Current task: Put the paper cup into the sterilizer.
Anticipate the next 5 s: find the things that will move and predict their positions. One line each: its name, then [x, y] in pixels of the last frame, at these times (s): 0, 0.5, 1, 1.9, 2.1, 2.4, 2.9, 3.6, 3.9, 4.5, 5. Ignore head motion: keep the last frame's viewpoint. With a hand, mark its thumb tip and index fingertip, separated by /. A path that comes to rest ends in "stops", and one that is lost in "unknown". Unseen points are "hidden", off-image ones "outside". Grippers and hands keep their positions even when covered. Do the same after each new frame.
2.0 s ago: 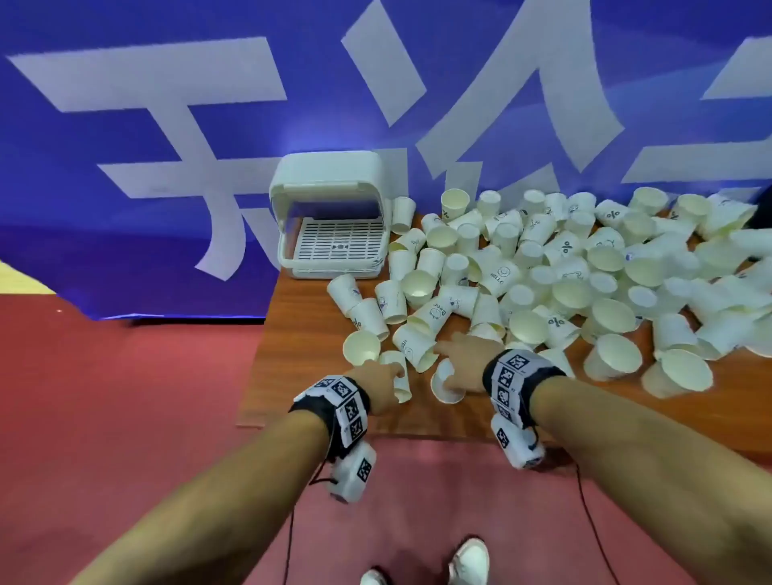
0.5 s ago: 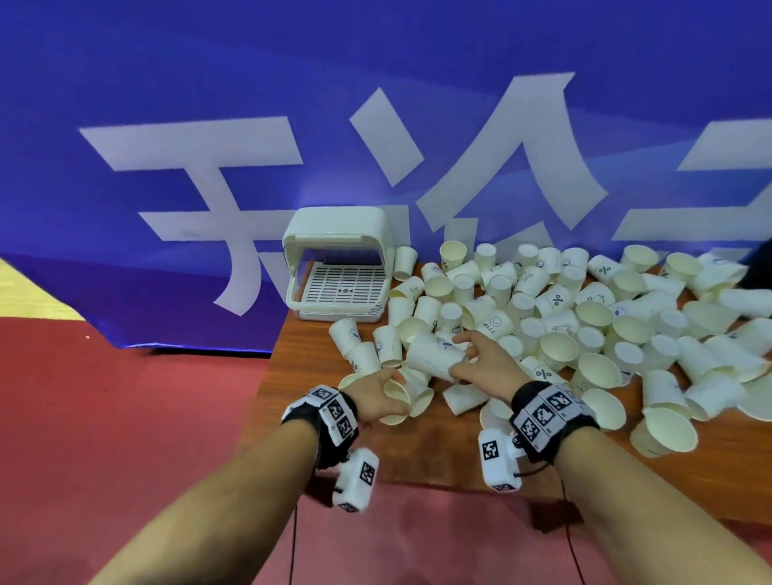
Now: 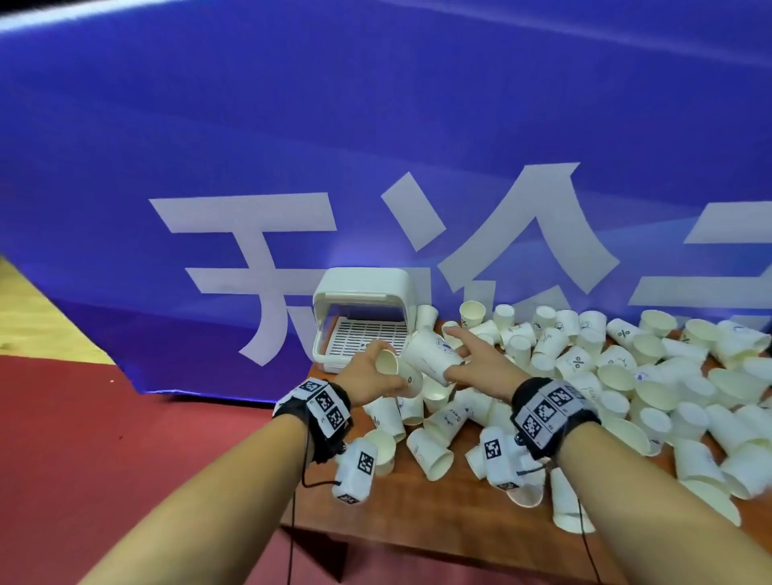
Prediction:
white paper cup with percent mark: [398, 373] [343, 316] [316, 311] [329, 332] [333, 337] [337, 341] [337, 337] hidden hidden hidden hidden
white paper cup: [432, 355] [364, 305] [337, 306] [352, 326] [355, 326] [354, 327] [348, 322] [331, 337] [335, 343] stops
left hand: [407, 384]/[394, 355] [347, 314]/[335, 304] [314, 313]/[313, 302] [334, 340]/[328, 320] [338, 345]/[331, 326] [337, 351]/[334, 330] [339, 348]/[335, 325] [300, 341]/[304, 332] [301, 340]/[304, 331] [304, 336]/[306, 330] [330, 331]/[335, 321]
right hand: [445, 375]/[441, 328] [362, 314]/[371, 280] [340, 295]/[353, 300] [350, 334]/[351, 311] [350, 334]/[351, 308] [347, 335]/[353, 315] [341, 332]/[345, 309] [327, 344]/[329, 326] [330, 349]/[334, 330] [327, 344]/[337, 322] [358, 330]/[369, 312]

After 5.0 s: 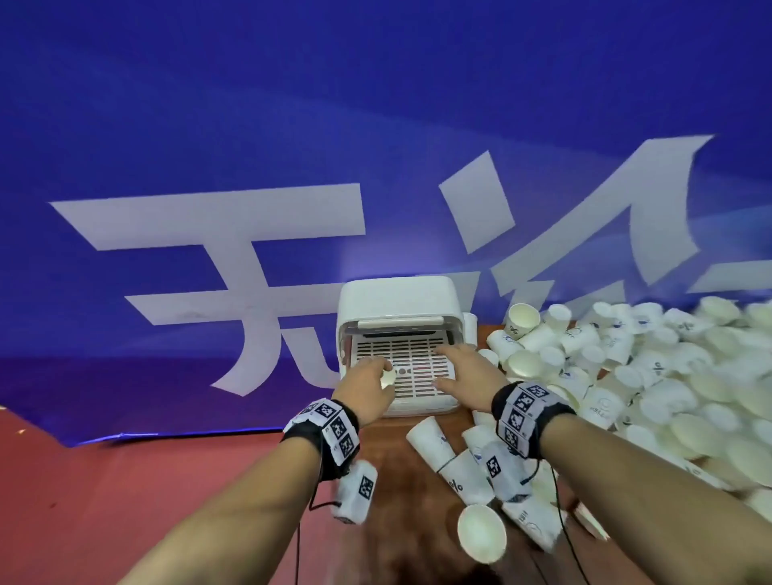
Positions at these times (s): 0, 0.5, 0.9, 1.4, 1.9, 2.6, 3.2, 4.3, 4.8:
white paper cup: [481, 533] [481, 533] [481, 533] [489, 532] [479, 530] [456, 510] [423, 439] [369, 365] [381, 372]
white paper cup with hello smiley: [534, 519] [534, 519] [534, 519] [534, 519] [530, 513] [533, 499] [495, 416] [420, 365] [431, 367]
left hand: [391, 385]/[390, 365] [481, 465]/[474, 450] [516, 535]/[491, 482] [515, 578]/[493, 501] [499, 554]/[471, 494] [471, 533]/[447, 476] [447, 470]/[419, 417] [376, 387]/[361, 346] [395, 392]/[376, 361]
right hand: [433, 380]/[434, 348] [545, 456]/[541, 416] [582, 501]/[574, 456] [593, 532]/[585, 493] [552, 541]/[552, 497] [554, 539]/[551, 494] [514, 434]/[508, 386] [425, 374]/[421, 334] [431, 375]/[431, 339]

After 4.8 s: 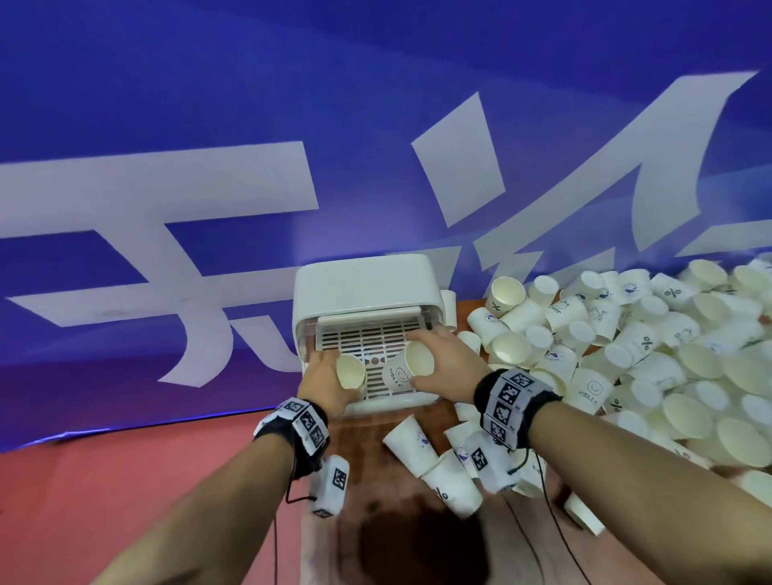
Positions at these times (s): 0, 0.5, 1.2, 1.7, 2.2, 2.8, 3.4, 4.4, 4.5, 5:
white paper cup: [350, 373] [356, 374] [346, 377] [336, 386] hidden hidden hidden hidden hidden hidden
white paper cup with hello smiley: [408, 365] [409, 360] [382, 360] [348, 375] stops
left hand: [368, 395]/[344, 359] [367, 393]/[345, 354] [352, 394]/[335, 360] [302, 395]/[301, 383] [295, 390]/[295, 380] [310, 392]/[313, 376] [454, 438]/[452, 422] [465, 518]/[452, 482] [461, 524]/[446, 486] [466, 506]/[439, 459]
right hand: [409, 379]/[407, 334] [408, 373]/[411, 328] [379, 377]/[382, 327] [345, 387]/[338, 344] [343, 393]/[340, 352] [364, 383]/[367, 338] [536, 441]/[530, 391] [559, 509]/[523, 483] [555, 510]/[526, 485] [549, 505]/[539, 462]

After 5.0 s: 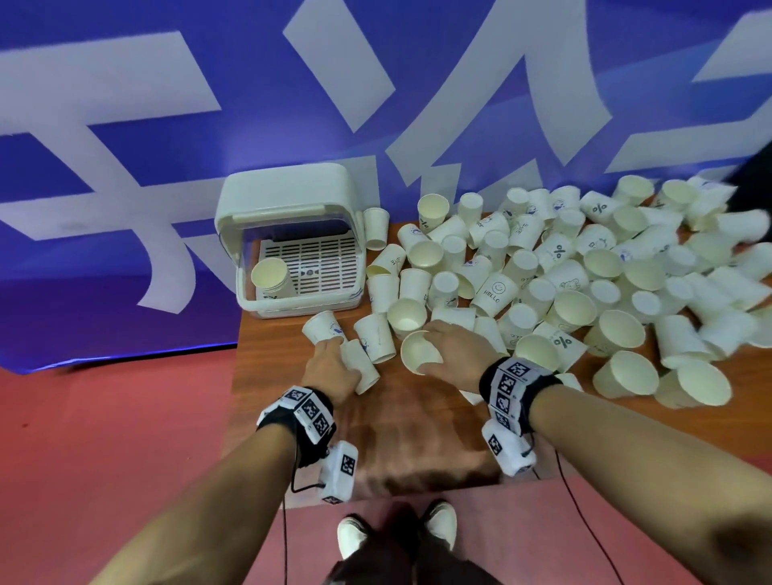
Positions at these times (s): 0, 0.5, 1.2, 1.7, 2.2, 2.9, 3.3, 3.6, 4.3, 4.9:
white paper cup with percent mark: [358, 365] [362, 366] [369, 371] [333, 330] [267, 341] [238, 258] [256, 261] [266, 272] [277, 273] [251, 274]
white paper cup with lettering: [421, 352] [437, 352] [431, 346] [398, 291] [329, 294] [299, 247] [309, 250] [311, 250] [300, 247] [263, 264]
left hand: [353, 372]/[340, 339] [358, 370]/[345, 342] [353, 353]/[347, 367] [330, 297]/[304, 330] [263, 330]/[244, 331] [252, 269]/[227, 243] [270, 276]/[249, 245] [279, 286]/[263, 255] [290, 289]/[273, 254] [221, 285]/[220, 268]
right hand: [419, 367]/[424, 339] [428, 363]/[440, 329] [432, 354]/[422, 308] [395, 301]/[395, 247] [325, 309]/[323, 263] [291, 260]/[297, 217] [311, 267]/[306, 223] [312, 268]/[311, 225] [301, 262]/[306, 220] [260, 279]/[261, 244]

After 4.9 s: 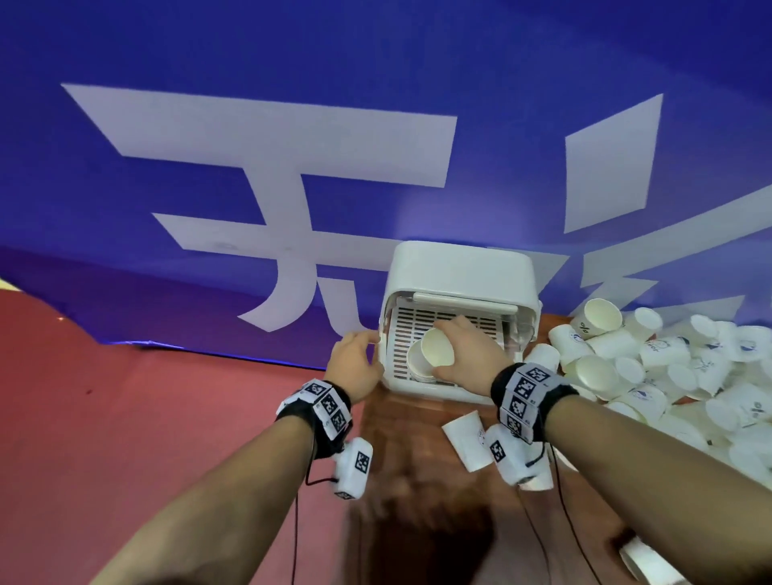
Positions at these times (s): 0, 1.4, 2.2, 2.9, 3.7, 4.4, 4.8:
white paper cup with blue logo: [468, 440] [468, 440] [468, 440] [475, 436] [435, 457] [428, 379] [425, 354]
white paper cup with blue logo: [534, 469] [534, 469] [534, 469] [529, 460] [523, 461] [511, 386] [501, 366]
left hand: [381, 362]/[379, 340] [407, 374]/[412, 357] [475, 440]/[467, 406] [479, 434]/[459, 448] [431, 453]/[418, 458] [435, 393]/[414, 351] [430, 374]/[412, 325]
right hand: [431, 372]/[434, 328] [473, 368]/[479, 334] [565, 448]/[563, 416] [542, 444]/[529, 418] [534, 448]/[520, 437] [508, 377]/[536, 390] [500, 370]/[526, 370]

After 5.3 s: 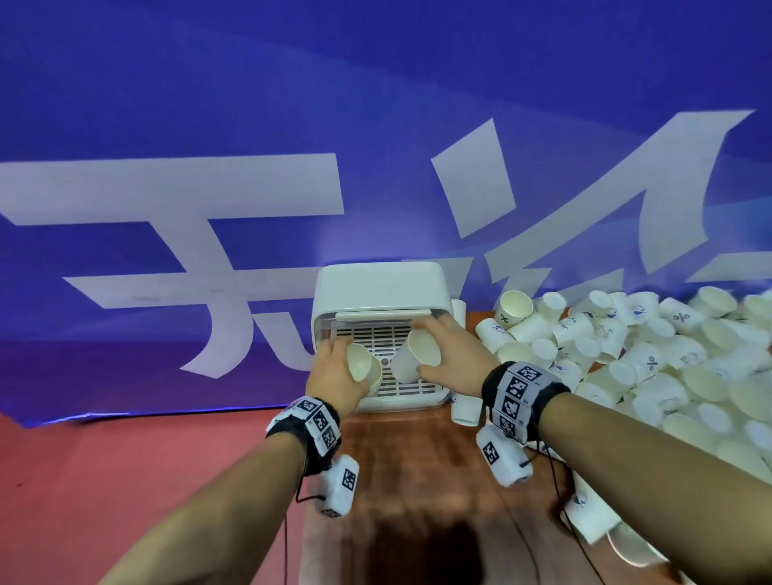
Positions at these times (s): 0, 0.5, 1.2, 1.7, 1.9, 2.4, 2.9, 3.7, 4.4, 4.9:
white paper cup with blue logo: [415, 356] [424, 360] [395, 352] [365, 363] [358, 367] [356, 373] [364, 373] stops
left hand: [368, 382]/[352, 340] [375, 383]/[355, 351] [374, 386]/[355, 346] [320, 386]/[322, 367] [311, 385]/[314, 370] [300, 391]/[306, 375] [311, 388]/[317, 373] [498, 399]/[502, 380] [596, 453]/[597, 433] [612, 486]/[611, 466]
right hand: [418, 370]/[410, 327] [428, 375]/[420, 333] [397, 362]/[393, 324] [361, 376]/[357, 339] [351, 380]/[350, 345] [350, 387]/[352, 355] [366, 378]/[365, 344] [560, 399]/[553, 369] [685, 479]/[663, 443] [693, 517]/[665, 471]

